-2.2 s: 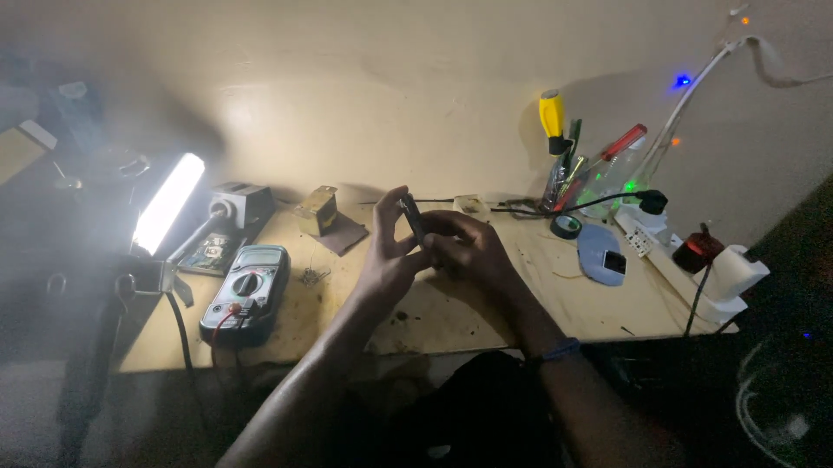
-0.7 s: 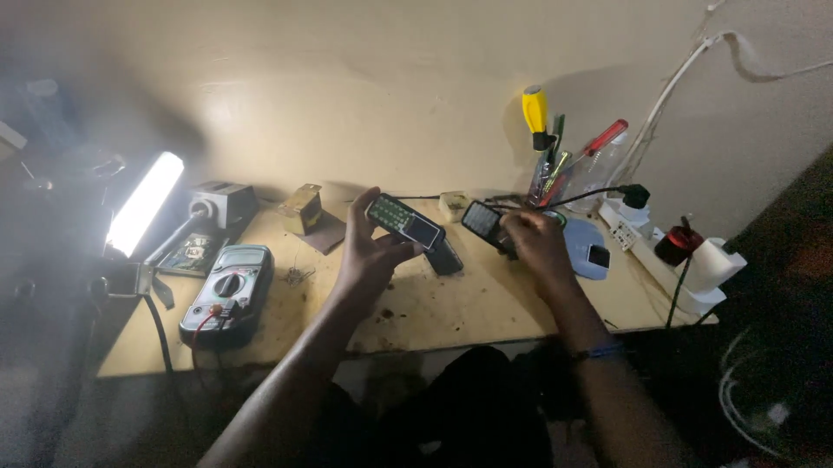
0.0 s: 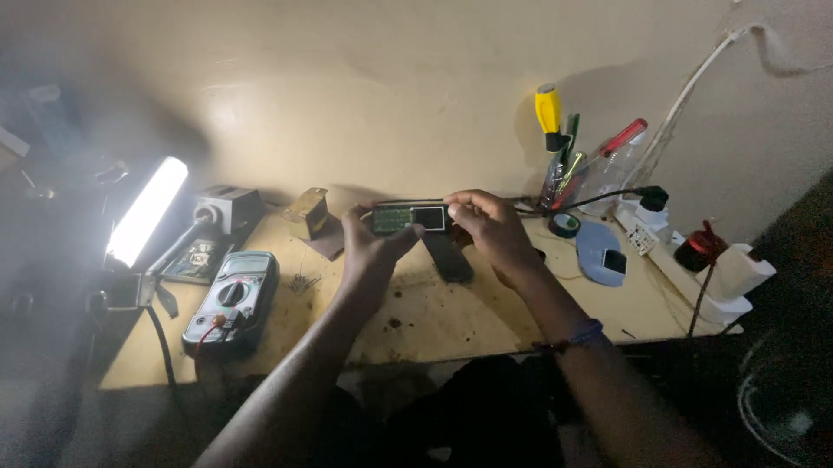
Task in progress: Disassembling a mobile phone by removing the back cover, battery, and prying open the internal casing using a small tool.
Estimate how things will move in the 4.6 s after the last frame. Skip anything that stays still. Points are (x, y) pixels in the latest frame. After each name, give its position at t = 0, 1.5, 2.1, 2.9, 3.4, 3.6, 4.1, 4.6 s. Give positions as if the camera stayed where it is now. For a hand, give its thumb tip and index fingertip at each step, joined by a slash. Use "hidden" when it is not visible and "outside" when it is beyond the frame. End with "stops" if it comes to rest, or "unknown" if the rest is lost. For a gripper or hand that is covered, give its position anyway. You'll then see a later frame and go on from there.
mobile phone body with circuit board and display: (409, 220) (412, 202) (418, 207) (420, 214) (415, 208) (402, 204) (423, 215) (430, 223)
left hand: (427, 227)/(374, 200) (418, 239)/(413, 201) (423, 215)/(427, 205) (426, 221)/(433, 209) (423, 222)/(417, 203) (423, 225)/(395, 196) (433, 234)/(417, 200) (442, 247)/(431, 209)
right hand: (453, 206)/(447, 203) (449, 201)/(439, 189) (442, 199)/(438, 171) (449, 194)/(440, 179) (449, 193)/(445, 181) (479, 176)/(477, 166) (540, 181)/(542, 173) (562, 209)/(553, 208)

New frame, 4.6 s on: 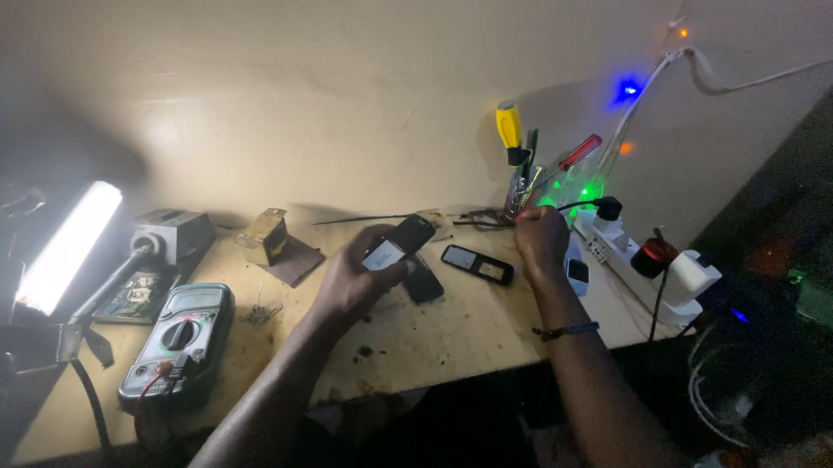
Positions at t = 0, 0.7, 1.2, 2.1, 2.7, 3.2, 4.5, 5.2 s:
mobile phone body with circuit board and display: (397, 244) (398, 247) (398, 246) (394, 242) (381, 233) (375, 230) (380, 232) (383, 236)
dark metal tweezers: hidden hidden (531, 159) (506, 170) (441, 220) (462, 219) (442, 232) (437, 224)
left hand: (411, 270)/(397, 229) (408, 271)/(397, 232) (414, 275)/(400, 232) (405, 261)/(390, 226) (398, 254)/(370, 221) (391, 253)/(367, 217) (397, 255)/(376, 218) (396, 258)/(380, 224)
right hand: (525, 221)/(516, 221) (529, 163)/(528, 153) (532, 166)/(530, 156) (524, 143)/(526, 137) (430, 227)/(429, 223) (439, 216)/(450, 213) (423, 236)/(433, 232) (426, 227)/(437, 220)

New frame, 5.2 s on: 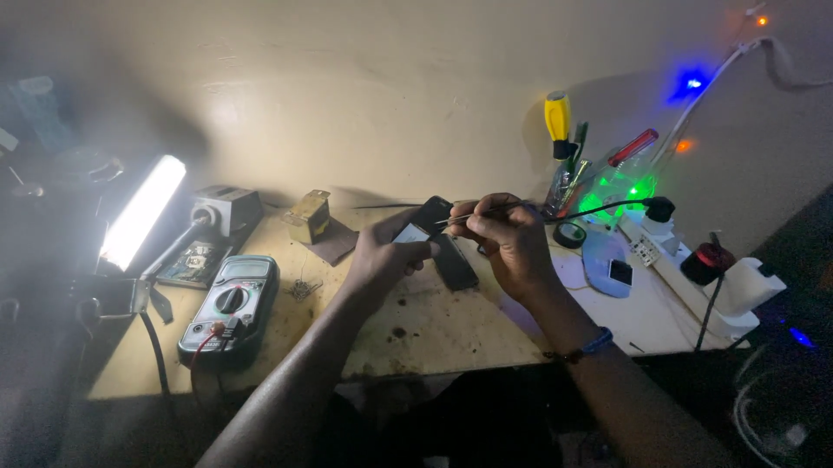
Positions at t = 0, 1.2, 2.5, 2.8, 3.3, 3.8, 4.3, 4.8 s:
dark metal tweezers: (479, 214) (483, 217) (479, 214) (478, 219) (477, 218) (502, 200) (448, 243) (452, 240)
left hand: (436, 246)/(421, 212) (440, 247)/(425, 212) (430, 233)/(424, 214) (426, 232)/(421, 216) (426, 233)/(420, 213) (426, 234)/(420, 214) (427, 232)/(429, 216) (416, 226)/(430, 209)
right hand: (468, 218)/(479, 211) (469, 219)/(481, 215) (477, 213)/(485, 210) (466, 221)/(475, 218) (465, 218)/(471, 213) (493, 200)/(480, 205) (435, 235)/(435, 229) (443, 226)/(444, 224)

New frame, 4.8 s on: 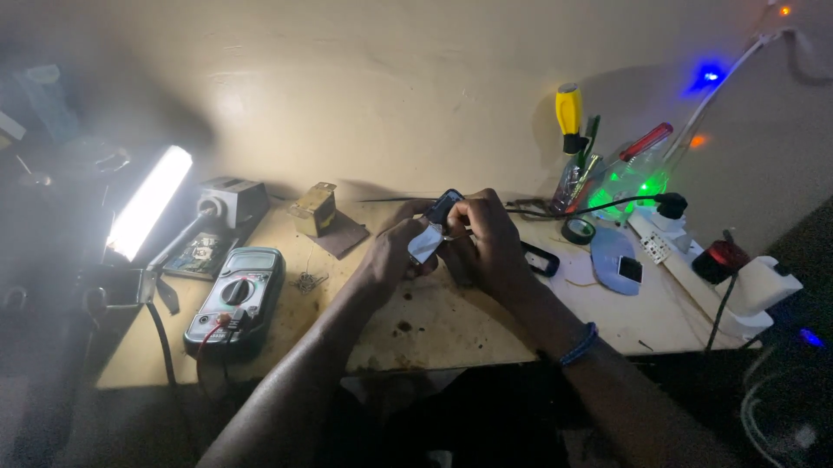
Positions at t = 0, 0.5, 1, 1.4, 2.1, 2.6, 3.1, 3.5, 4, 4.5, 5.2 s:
mobile phone body with circuit board and display: (435, 226) (439, 230) (438, 230) (437, 235) (439, 237) (436, 232) (439, 234) (439, 235) (443, 234) (407, 238) (424, 274)
plain black phone back cover: (457, 268) (457, 268) (457, 268) (457, 268) (457, 268) (457, 268) (457, 268) (457, 268) (457, 268) (453, 248) (451, 233)
dark metal tweezers: (459, 235) (469, 223) (468, 223) (459, 244) (467, 237) hidden hidden hidden (510, 211) (465, 235) (505, 293)
left hand: (423, 220)/(437, 203) (426, 221)/(441, 204) (425, 221)/(439, 205) (429, 220)/(444, 214) (432, 223)/(445, 219) (426, 214)/(440, 213) (427, 222)/(440, 212) (429, 219)/(445, 211) (428, 223)/(441, 215) (392, 225)/(398, 221) (411, 256)/(421, 253)
right hand: (450, 220)/(452, 218) (463, 211)/(465, 211) (461, 214)/(460, 211) (444, 219)/(449, 216) (458, 215)/(460, 219) (457, 211)/(457, 213) (459, 211)/(463, 217) (468, 210)/(468, 215) (469, 209)/(469, 213) (436, 249)/(445, 248) (467, 248)/(458, 229)

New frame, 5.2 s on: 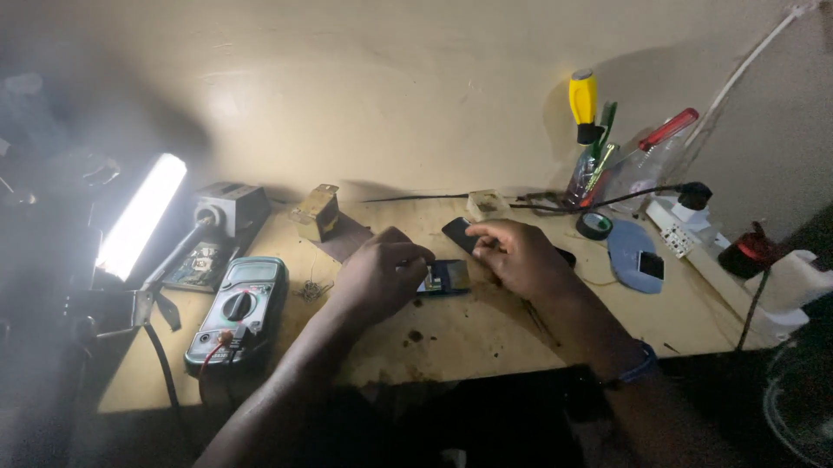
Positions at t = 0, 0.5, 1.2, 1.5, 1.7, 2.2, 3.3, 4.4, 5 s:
mobile phone body with circuit board and display: (435, 278) (438, 282) (445, 291) (445, 292) (432, 290) stops
black phone front casing with screen window: (565, 257) (565, 257) (565, 257) (565, 257) (538, 249) (467, 224) (433, 214) stops
dark metal tweezers: (536, 316) (536, 316) (525, 268) (540, 286) stops
left hand: (421, 261)/(431, 257) (428, 270)/(429, 266) (438, 273)/(436, 273) (437, 271)/(435, 270) (433, 249)/(434, 249) (409, 202)/(419, 198) (407, 212)/(408, 199) (418, 230)/(416, 204) (416, 226)/(412, 204)
right hand: (479, 248)/(469, 228) (486, 240)/(468, 226) (519, 279)/(521, 270) (529, 260)/(527, 250) (535, 258)/(537, 240) (478, 243)/(495, 235) (465, 213)/(455, 206) (456, 227)/(450, 219) (450, 214)/(445, 214)

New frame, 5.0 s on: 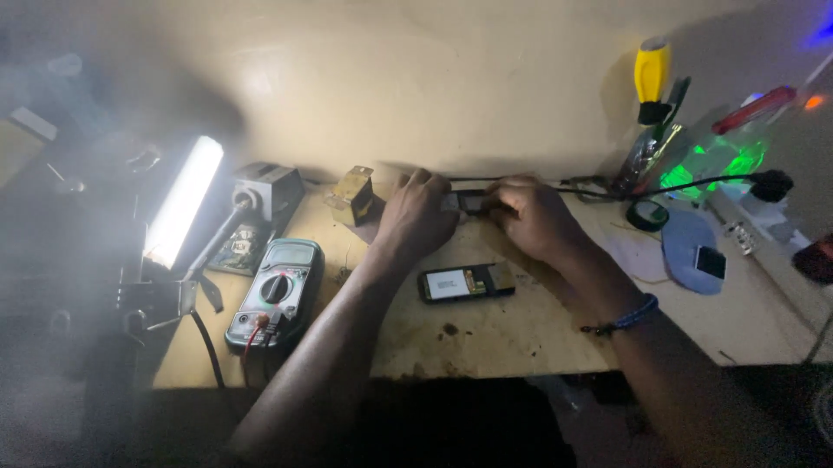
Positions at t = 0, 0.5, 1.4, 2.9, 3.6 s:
soldering iron with grey handle: (215, 238) (215, 238) (215, 238) (230, 246) (225, 237)
left hand: (452, 216)/(447, 191) (464, 222)/(445, 186) (476, 305)/(452, 258) (375, 290)/(369, 277) (400, 301)/(403, 282)
right hand: (488, 204)/(483, 204) (510, 195)/(499, 190) (506, 244)/(499, 234) (242, 250)/(228, 248) (238, 259)/(216, 252)

